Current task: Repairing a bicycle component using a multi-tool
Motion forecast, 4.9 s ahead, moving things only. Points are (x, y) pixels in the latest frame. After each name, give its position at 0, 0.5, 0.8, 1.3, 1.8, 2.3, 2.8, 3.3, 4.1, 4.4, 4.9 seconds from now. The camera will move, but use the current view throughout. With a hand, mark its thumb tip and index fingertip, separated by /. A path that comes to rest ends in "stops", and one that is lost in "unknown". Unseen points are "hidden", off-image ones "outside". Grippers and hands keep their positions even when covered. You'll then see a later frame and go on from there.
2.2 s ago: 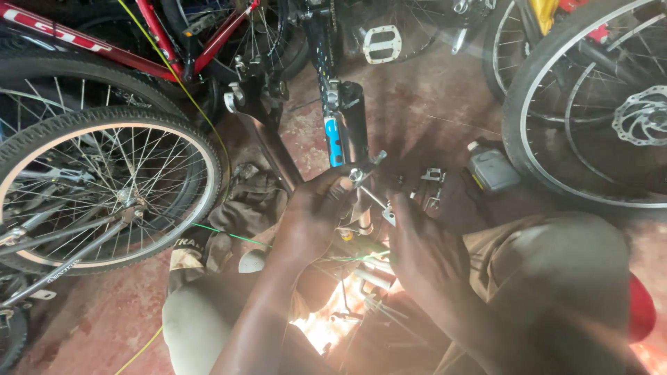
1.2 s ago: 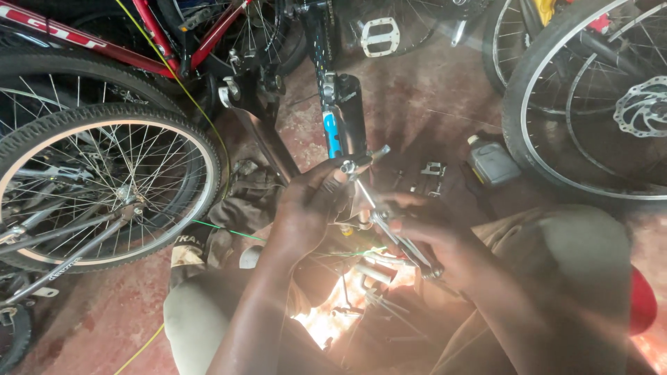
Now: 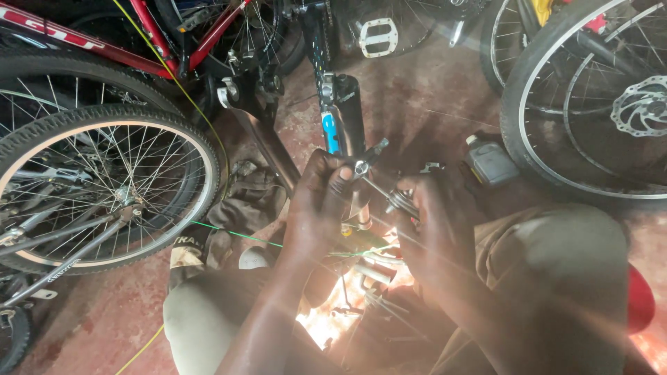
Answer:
folding metal multi-tool: (403, 203) (412, 244) (430, 260) hidden hidden hidden hidden hidden hidden hidden hidden
grey brake lever housing: (362, 167) (371, 164) (390, 179) (396, 182) (393, 178) (389, 175) (393, 180) (392, 174) (396, 173) stops
silver brake lever blade: (378, 148) (398, 156) (418, 168) (417, 168) (416, 167) (414, 171) (411, 172) (414, 173) (420, 171) stops
left hand: (350, 166)/(354, 170) (354, 168)/(363, 172) (377, 181)/(377, 182) (376, 186)/(375, 185) (373, 181)/(376, 187) (367, 178)/(373, 183) (376, 180)/(377, 190) (367, 176)/(373, 186) (375, 176)/(379, 188) (376, 175)/(381, 188) (382, 175)/(388, 188)
right hand: (394, 209)/(396, 188) (392, 202)/(394, 200) (396, 188)/(395, 201) (399, 197)/(402, 198) (400, 197)/(393, 208) (399, 194)/(392, 206) (399, 198)/(404, 196) (401, 198)/(385, 206) (397, 198)/(400, 201) (404, 193)/(394, 212) (410, 195)/(396, 206)

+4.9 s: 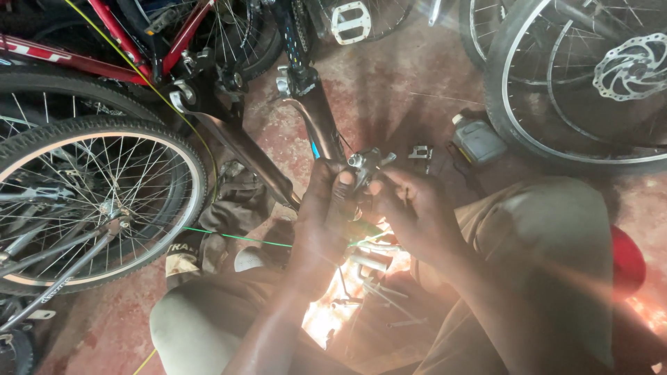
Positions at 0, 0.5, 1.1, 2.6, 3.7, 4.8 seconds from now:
right hand: (376, 187)/(365, 199) (369, 182)/(376, 189) (368, 191)/(367, 199) (365, 184)/(367, 192) stops

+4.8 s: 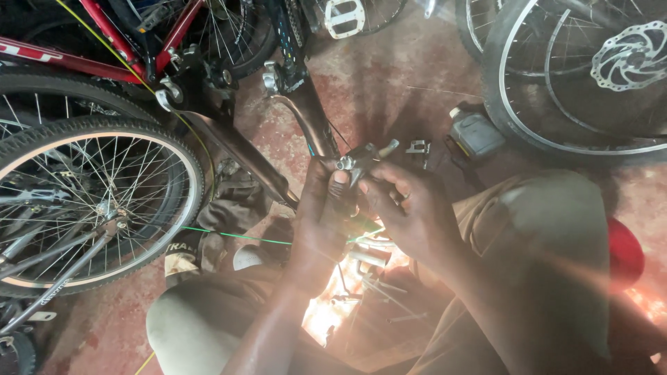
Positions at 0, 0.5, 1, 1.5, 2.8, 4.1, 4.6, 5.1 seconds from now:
left hand: (331, 169)/(344, 172) (335, 170)/(345, 177) (340, 171)/(346, 173) (338, 172)/(341, 170) (349, 189)/(351, 168) (337, 173)/(346, 167) (338, 167)/(345, 164) (338, 172)/(342, 170)

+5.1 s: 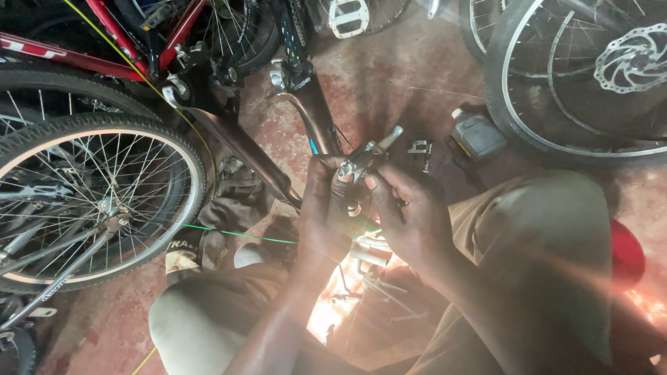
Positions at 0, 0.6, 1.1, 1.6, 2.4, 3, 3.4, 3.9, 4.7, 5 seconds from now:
grey brake lever housing: (356, 162) (361, 164) (356, 163) (354, 161) (361, 160) (359, 161) (372, 160) (366, 159) (335, 152) (334, 154)
silver brake lever blade: (388, 141) (389, 138) (390, 137) (389, 140) (403, 150) (382, 158) (384, 157) (386, 157) (380, 166) (380, 175)
left hand: (341, 170)/(345, 168) (343, 172)/(349, 168) (339, 171)/(351, 169) (337, 169)/(347, 167) (346, 167)/(354, 165) (353, 174)/(357, 171) (374, 199)/(372, 184) (371, 182)/(357, 172) (334, 184)/(335, 162) (339, 185)/(352, 175)
right hand: (372, 179)/(364, 195) (378, 178)/(376, 186) (369, 174)/(359, 187) (364, 177)/(367, 184) (367, 180)/(375, 185) (362, 193)/(372, 201) (373, 188)/(385, 197) (387, 183)/(386, 207) (475, 144)/(450, 135) (417, 149)/(407, 163)

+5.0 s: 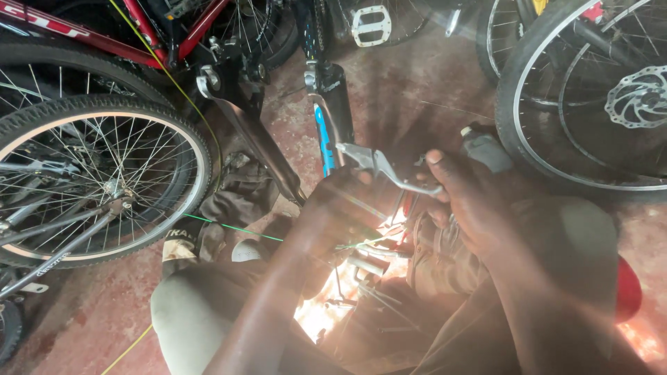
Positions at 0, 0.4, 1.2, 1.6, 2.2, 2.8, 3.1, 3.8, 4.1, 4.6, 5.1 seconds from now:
folding metal multi-tool: (455, 225) hidden hidden hidden hidden (418, 246) (412, 240) (411, 231) (410, 236) (406, 242) (405, 242)
grey brake lever housing: (360, 157) (374, 176) (374, 182) (379, 182) (372, 174) (344, 154) (345, 161) (342, 170) (347, 174) (340, 176) (347, 178)
silver brake lever blade: (401, 182) (398, 179) (395, 187) (399, 194) (397, 188) (398, 180) (404, 179) (419, 163) (413, 167) (400, 177) (402, 179)
left hand: (362, 188)/(374, 180) (385, 195)/(390, 199) (367, 196)/(376, 199) (350, 204)/(361, 200) (367, 182)/(369, 188) (346, 161)/(355, 181) (361, 197)/(365, 172) (360, 188)/(356, 184) (316, 158)/(348, 177) (352, 175)/(353, 181) (374, 204)/(371, 183)
right hand: (440, 160)/(428, 174) (392, 198)/(387, 166) (385, 215)/(374, 184) (390, 206)/(392, 216) (388, 213)/(372, 199) (383, 182)/(403, 207) (394, 189)/(406, 212) (409, 172)/(391, 192) (403, 170)/(391, 190) (390, 187)/(382, 195) (398, 194)/(373, 178)

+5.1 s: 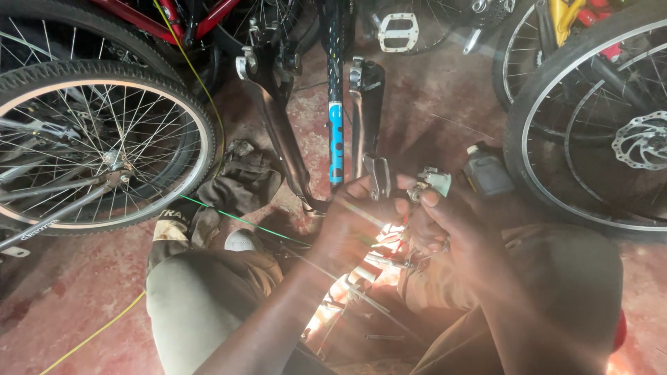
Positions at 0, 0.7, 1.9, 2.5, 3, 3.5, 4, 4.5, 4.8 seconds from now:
grey brake lever housing: (379, 176) (382, 177) (365, 183) (370, 183) (370, 181) (368, 183) (366, 180) (367, 179) (371, 181)
silver brake lever blade: (435, 184) (428, 183) (421, 187) stops
left hand: (405, 206)/(402, 185) (410, 207)/(405, 191) (388, 194)/(384, 200) (398, 198)/(383, 200) (403, 192)/(389, 194) (401, 191)/(395, 192) (366, 183)/(382, 192) (387, 193)/(378, 188) (381, 206)/(378, 191)
right hand: (431, 199)/(403, 180) (422, 184)/(412, 219) (405, 197)/(427, 225) (405, 193)/(421, 221) (419, 189)/(417, 219) (427, 184)/(417, 227) (424, 184)/(421, 228) (427, 188)/(412, 214) (422, 191)/(426, 216)

